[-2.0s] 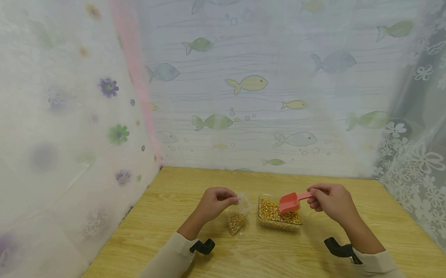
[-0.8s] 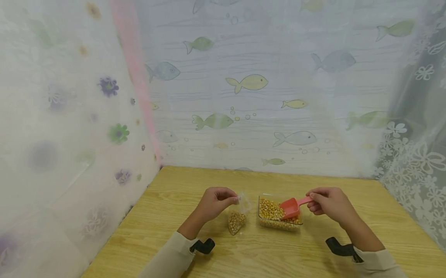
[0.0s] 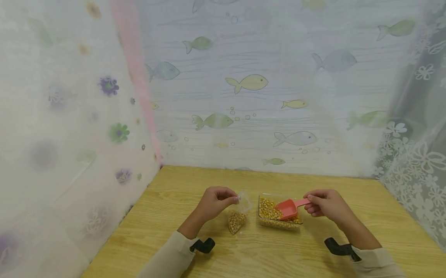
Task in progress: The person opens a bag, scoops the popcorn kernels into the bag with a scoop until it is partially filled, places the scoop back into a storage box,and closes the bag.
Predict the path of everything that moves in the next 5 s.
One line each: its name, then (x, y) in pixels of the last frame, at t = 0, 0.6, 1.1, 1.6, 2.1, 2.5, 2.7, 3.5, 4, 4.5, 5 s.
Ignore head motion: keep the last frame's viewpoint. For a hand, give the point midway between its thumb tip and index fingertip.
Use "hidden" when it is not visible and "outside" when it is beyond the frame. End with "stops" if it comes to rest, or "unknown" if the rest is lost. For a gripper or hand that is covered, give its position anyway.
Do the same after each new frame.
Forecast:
pink plastic scoop: (291, 208) (283, 207) (283, 208) (284, 205) (280, 199) (270, 197) (265, 199) (258, 199) (257, 199) (258, 197) (258, 195)
right hand: (304, 197) (296, 198) (297, 198) (297, 197) (295, 194) (288, 192) (283, 193) (273, 190) (269, 193) stops

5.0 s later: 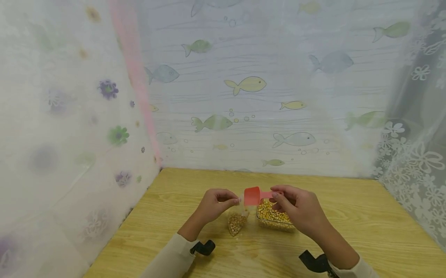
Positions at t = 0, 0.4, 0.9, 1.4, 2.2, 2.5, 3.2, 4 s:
pink plastic scoop: (256, 196) (257, 195) (268, 194) (276, 202) (283, 205) (290, 204) (289, 206) (280, 205)
right hand: (268, 193) (271, 191) (285, 188) (292, 193) (298, 195) (304, 193) (301, 193) (293, 195)

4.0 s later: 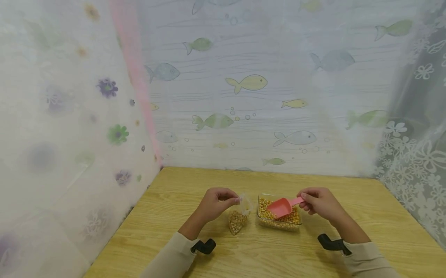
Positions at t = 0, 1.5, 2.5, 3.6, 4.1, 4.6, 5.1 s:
pink plastic scoop: (284, 206) (287, 214) (286, 205) (268, 208) (266, 209) stops
small clear plastic bag of kernels: (238, 216) (246, 229) stops
left hand: (238, 200) (244, 212) stops
right hand: (296, 195) (300, 203) (301, 197) (285, 199) (282, 200) (279, 202) (277, 204)

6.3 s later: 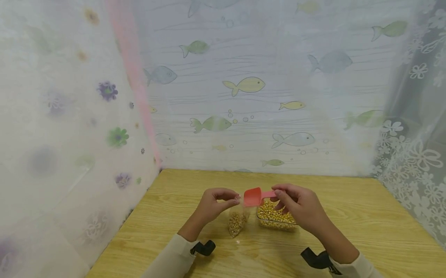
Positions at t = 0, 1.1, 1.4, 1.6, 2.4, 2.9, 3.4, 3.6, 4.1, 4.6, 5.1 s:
pink plastic scoop: (257, 196) (273, 196) (272, 200) (275, 200) (294, 198) (296, 198) (289, 199) (287, 199) (281, 201) (280, 204) (283, 203)
right hand: (270, 191) (288, 186) (287, 190) (289, 191) (304, 185) (304, 185) (301, 188) (300, 189) (294, 192) (292, 194) (297, 194)

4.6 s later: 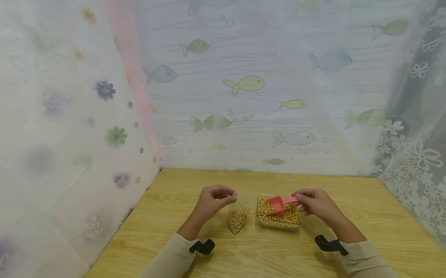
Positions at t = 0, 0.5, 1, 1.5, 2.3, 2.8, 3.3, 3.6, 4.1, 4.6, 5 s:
pink plastic scoop: (280, 204) (284, 203) (284, 201) (282, 194) (259, 192) (255, 194) (256, 194) (255, 194) (254, 192) (258, 190) (280, 190)
right hand: (293, 194) (297, 193) (298, 193) (295, 187) (274, 181) (269, 181) (265, 182) (264, 180) (263, 182) (269, 185) (290, 185)

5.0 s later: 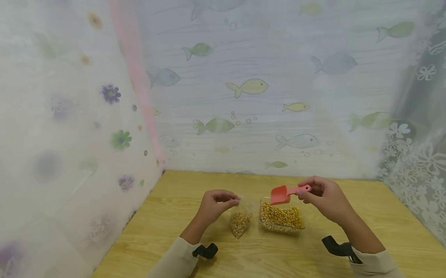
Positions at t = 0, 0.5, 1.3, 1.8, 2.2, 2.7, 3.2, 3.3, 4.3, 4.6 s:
pink plastic scoop: (285, 194) (293, 209) (294, 211) (295, 210) (302, 211) (303, 212) (295, 216) (295, 216) (291, 215) (291, 215)
right hand: (295, 189) (301, 207) (306, 214) (311, 211) (318, 212) (314, 211) (306, 214) (306, 215) (303, 211) (304, 209)

